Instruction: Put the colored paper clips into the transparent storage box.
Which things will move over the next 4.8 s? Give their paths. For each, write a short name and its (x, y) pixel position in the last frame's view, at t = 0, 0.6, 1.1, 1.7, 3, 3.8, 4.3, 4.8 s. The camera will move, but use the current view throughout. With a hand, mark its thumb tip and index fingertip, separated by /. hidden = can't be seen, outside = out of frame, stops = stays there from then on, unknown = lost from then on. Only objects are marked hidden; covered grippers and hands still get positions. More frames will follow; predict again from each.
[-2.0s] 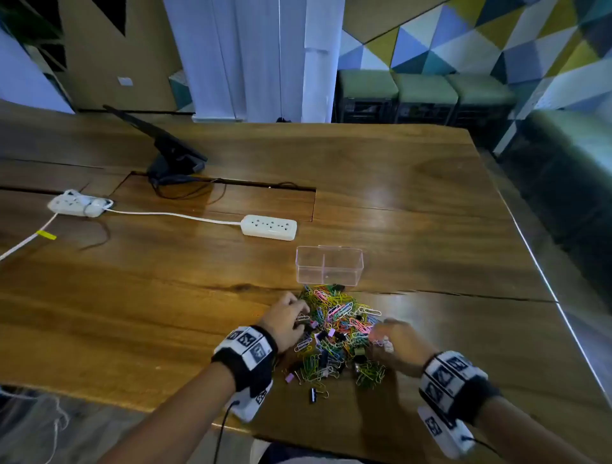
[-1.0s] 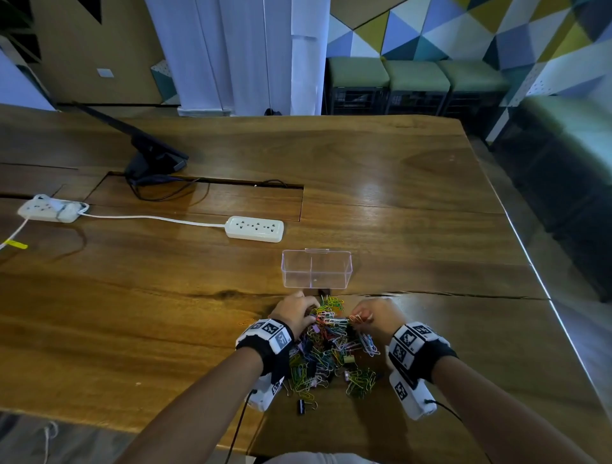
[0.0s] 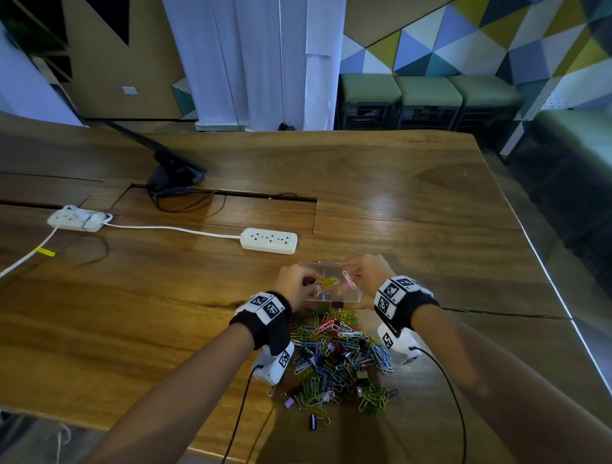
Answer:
small bunch of yellow paper clips: (327, 283) (349, 275) (344, 292) (344, 292) (344, 292) hidden hidden hidden
bunch of pink and white paper clips: hidden hidden hidden hidden (370, 277) (350, 273) (346, 293) (346, 293)
small bunch of orange paper clips: hidden hidden hidden hidden hidden hidden (329, 318) (335, 276)
left hand: (320, 287)/(323, 278) (337, 273)/(344, 267) (327, 276)/(348, 268) (344, 351)/(320, 313) (331, 341)/(319, 328) (321, 330)/(321, 329) (325, 323)/(325, 314) (335, 286)/(335, 277)
right hand: (358, 274)/(340, 262) (370, 296)/(358, 260) (369, 303)/(366, 261) (360, 369)/(370, 335) (364, 278)/(364, 275) (358, 275)/(344, 265) (356, 284)/(342, 281) (369, 289)/(361, 281)

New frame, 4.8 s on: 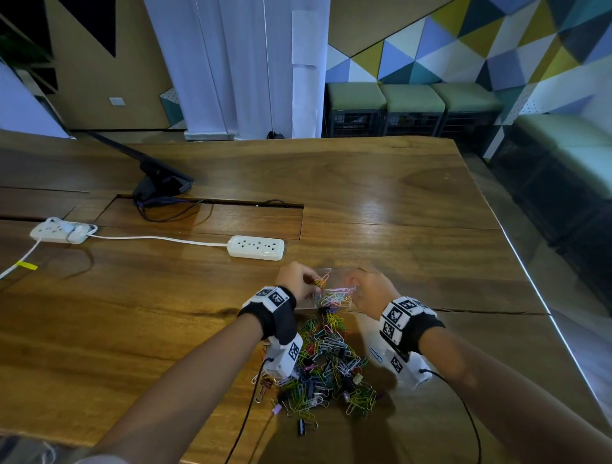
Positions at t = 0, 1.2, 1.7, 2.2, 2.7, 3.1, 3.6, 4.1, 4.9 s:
bunch of pastel paper clips: hidden hidden hidden hidden hidden (344, 346) (347, 330) (336, 265) (334, 277)
bunch of orange and yellow paper clips: hidden hidden hidden hidden hidden hidden (311, 332) (315, 344) (314, 343)
left hand: (320, 290)/(320, 282) (333, 277)/(346, 269) (328, 299)/(332, 296) (319, 358)/(304, 324) (308, 340)/(305, 330) (307, 332)/(306, 333) (307, 327)/(307, 328) (316, 333)/(314, 334) (315, 329)/(315, 334)
right hand: (354, 292)/(346, 285) (354, 376)/(346, 340) (345, 376)/(344, 334) (338, 369)/(342, 345) (351, 359)/(350, 353) (356, 351)/(357, 351) (356, 328)/(355, 326) (348, 265)/(348, 261) (339, 271)/(338, 270)

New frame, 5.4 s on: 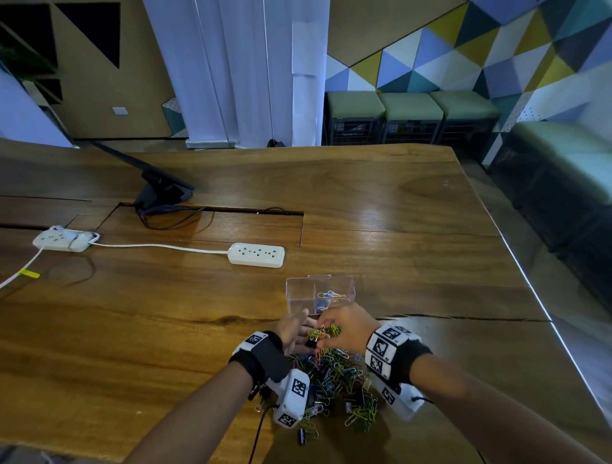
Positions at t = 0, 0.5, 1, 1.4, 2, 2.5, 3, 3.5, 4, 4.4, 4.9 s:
left hand: (307, 309)/(321, 326) (315, 320)/(321, 327) (320, 322)/(321, 321) (318, 320)/(322, 316) (321, 277)/(328, 279) (329, 282)/(340, 281) (330, 367)/(316, 334) (324, 368)/(319, 340) (331, 365)/(321, 347) (333, 362)/(319, 347) (324, 361)/(322, 347)
right hand: (317, 343)/(317, 327) (313, 334)/(312, 327) (322, 316)/(319, 315) (348, 323)/(344, 318) (372, 337)/(370, 336) (352, 352)/(344, 320) (343, 347)/(334, 326) (331, 360)/(333, 345) (343, 353)/(346, 355) (344, 308)/(343, 304) (342, 285)/(341, 284)

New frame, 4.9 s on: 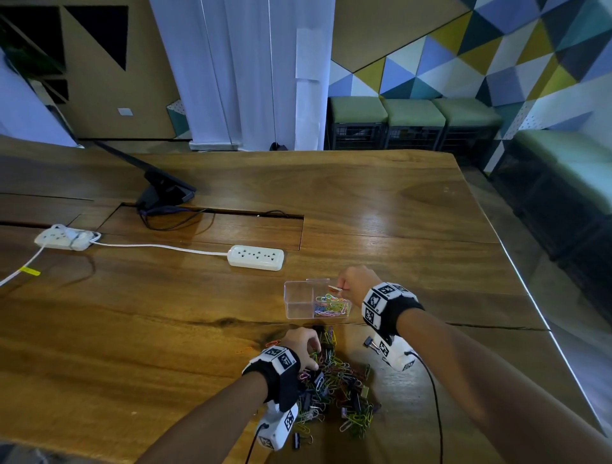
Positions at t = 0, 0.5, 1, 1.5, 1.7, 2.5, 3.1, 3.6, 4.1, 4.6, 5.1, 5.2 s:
small bunch of green paper clips: hidden hidden (319, 331) (323, 282) (330, 274) (332, 298) hidden hidden hidden hidden hidden hidden
bunch of orange and yellow paper clips: hidden hidden hidden hidden hidden hidden hidden (356, 336) (352, 301) (339, 280) hidden hidden
left hand: (321, 365)/(318, 351) (317, 354)/(319, 343) (315, 341)/(318, 329) (322, 286)/(328, 273) (328, 276)/(336, 266) (326, 292)/(335, 281) (318, 292)/(322, 291) (308, 376)/(291, 346) (311, 375)/(304, 350) (308, 364)/(308, 350) stops
right hand: (340, 289)/(339, 288) (336, 288)/(332, 291) (343, 313)/(333, 312) (340, 371)/(342, 346) (337, 384)/(335, 348) (337, 374)/(335, 358) (341, 356)/(338, 347) (350, 339)/(350, 332) (349, 304)/(351, 296) (346, 280)/(346, 278) (346, 286)/(332, 276) (346, 286)/(331, 275)

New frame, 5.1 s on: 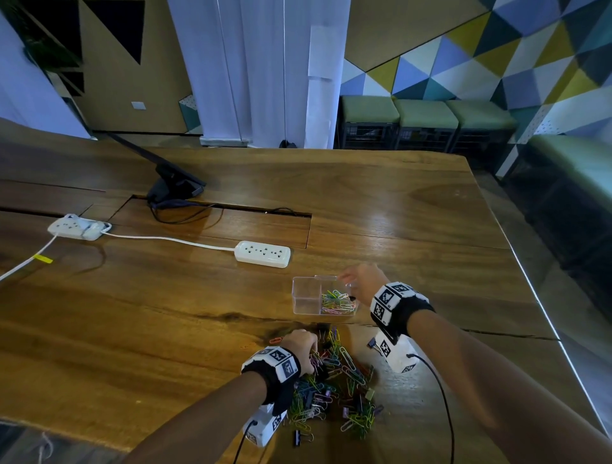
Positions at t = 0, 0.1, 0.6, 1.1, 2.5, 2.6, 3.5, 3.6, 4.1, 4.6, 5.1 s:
bunch of blue and green paper clips: hidden hidden hidden hidden (327, 326) (326, 327) (333, 287) (336, 283) hidden hidden hidden
left hand: (311, 365)/(312, 347) (311, 366)/(312, 348) (310, 364)/(312, 347) (310, 361)/(313, 348) (325, 325)/(329, 321) (323, 321)/(327, 321) (329, 284)/(336, 278) (331, 277)/(339, 274) (334, 290)/(353, 289) (318, 381)/(311, 339) (318, 388)/(310, 350)
right hand: (352, 286)/(339, 275) (352, 286)/(337, 274) (363, 290)/(353, 286) (345, 281)/(337, 280) (322, 335)/(333, 337) (324, 335)/(332, 334) (386, 374)/(383, 360) (385, 376)/(383, 362) (358, 368)/(357, 354) (331, 379)/(329, 324) (337, 370)/(334, 348)

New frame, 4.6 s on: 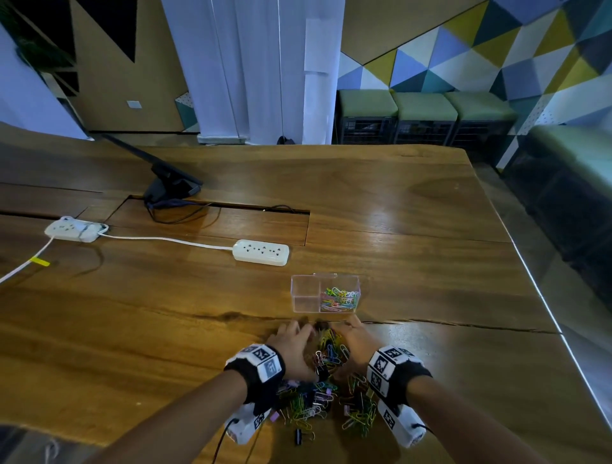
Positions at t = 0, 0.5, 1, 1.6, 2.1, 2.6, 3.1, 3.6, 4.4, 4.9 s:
transparent storage box: (325, 293) (325, 293) (325, 293) (325, 293) (325, 293) (324, 293) (333, 321) (341, 336) stops
left hand: (318, 380)/(311, 337) (318, 386)/(310, 348) (317, 373)/(316, 356) (307, 377)/(319, 359) (308, 368)/(314, 357) (310, 366)/(315, 360) (313, 367)/(318, 363) (335, 337)/(340, 333) (354, 329)/(362, 315) (338, 327)/(361, 326)
right hand: (332, 377)/(329, 322) (337, 368)/(334, 345) (348, 364)/(343, 361) (355, 304)/(353, 301) (354, 279)/(344, 280) (353, 293)/(341, 294) (360, 325)/(349, 325) (373, 353)/(363, 335) (357, 378)/(350, 362) (343, 384)/(348, 354)

